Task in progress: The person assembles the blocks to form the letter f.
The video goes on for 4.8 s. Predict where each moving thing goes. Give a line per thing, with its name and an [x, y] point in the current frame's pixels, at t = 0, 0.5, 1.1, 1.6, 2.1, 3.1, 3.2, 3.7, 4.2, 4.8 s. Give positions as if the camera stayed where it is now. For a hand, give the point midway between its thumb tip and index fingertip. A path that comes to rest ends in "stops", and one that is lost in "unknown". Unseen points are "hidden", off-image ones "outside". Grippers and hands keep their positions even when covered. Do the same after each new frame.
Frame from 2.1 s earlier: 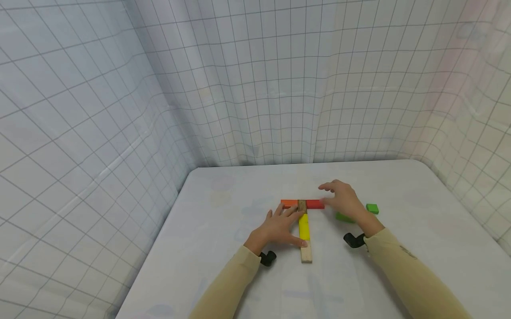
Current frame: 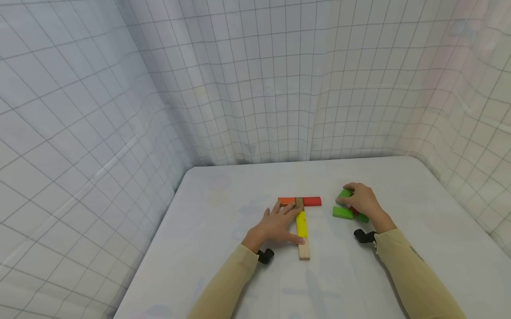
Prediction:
green rectangular block: [345, 195] [340, 193] [336, 192] [335, 186] [328, 182] [312, 178] [309, 180] [301, 183] [296, 186] [298, 189]
right hand: [332, 193] [328, 193] [325, 190] [323, 186] [316, 181] [300, 178] [298, 179] [291, 184] [286, 186] [288, 189]

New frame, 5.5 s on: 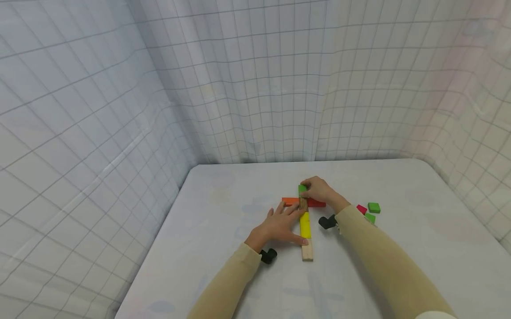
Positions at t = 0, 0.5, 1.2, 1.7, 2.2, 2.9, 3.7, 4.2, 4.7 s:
right hand: [292, 189] [295, 187] [303, 184] [318, 185] [327, 192] [333, 207] [333, 211] [331, 215] [331, 207]

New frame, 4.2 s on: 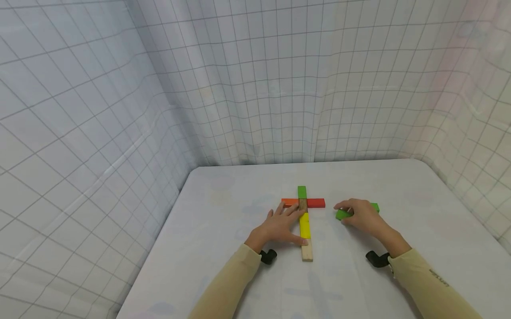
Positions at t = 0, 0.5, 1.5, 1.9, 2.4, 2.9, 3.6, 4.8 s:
green rectangular block: [344, 214] [342, 209] [328, 200] [323, 195] [319, 186] [312, 181] [305, 174] [302, 178]
right hand: [330, 215] [329, 207] [316, 195] [311, 189] [307, 181] [302, 174] [295, 169] [293, 174]

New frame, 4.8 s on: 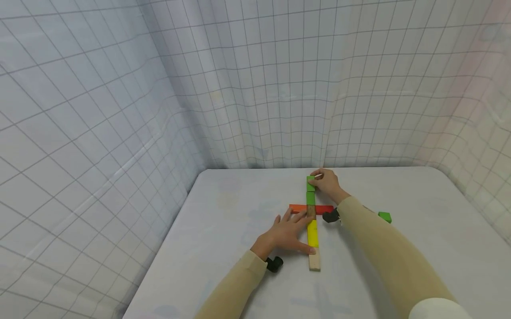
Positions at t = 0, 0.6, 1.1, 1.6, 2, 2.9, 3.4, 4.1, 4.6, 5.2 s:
right hand: [302, 178] [304, 178] [306, 179] [307, 182] [307, 182] [308, 183] [311, 177] [322, 171] [337, 185] [348, 203]

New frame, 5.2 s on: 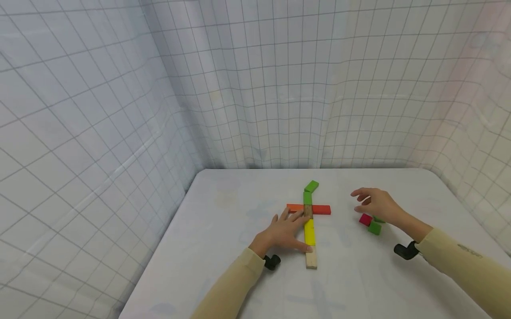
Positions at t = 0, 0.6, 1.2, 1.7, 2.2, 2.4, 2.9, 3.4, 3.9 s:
small magenta block: [365, 220] [364, 219] [359, 216] [351, 208] [343, 195] [339, 191] [333, 183] [328, 183] [325, 182]
right hand: [345, 203] [351, 215] [347, 216] [341, 208] [334, 196] [330, 192] [324, 184] [320, 184] [317, 183]

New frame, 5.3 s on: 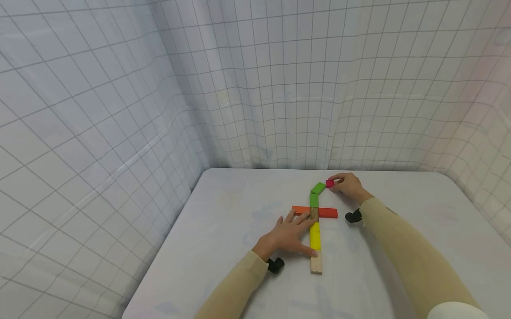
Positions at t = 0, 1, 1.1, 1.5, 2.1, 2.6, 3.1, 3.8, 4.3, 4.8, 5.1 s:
right hand: [322, 184] [327, 180] [329, 180] [340, 183] [363, 195] [379, 210] [380, 217] [379, 221] [380, 222] [378, 217] [375, 216]

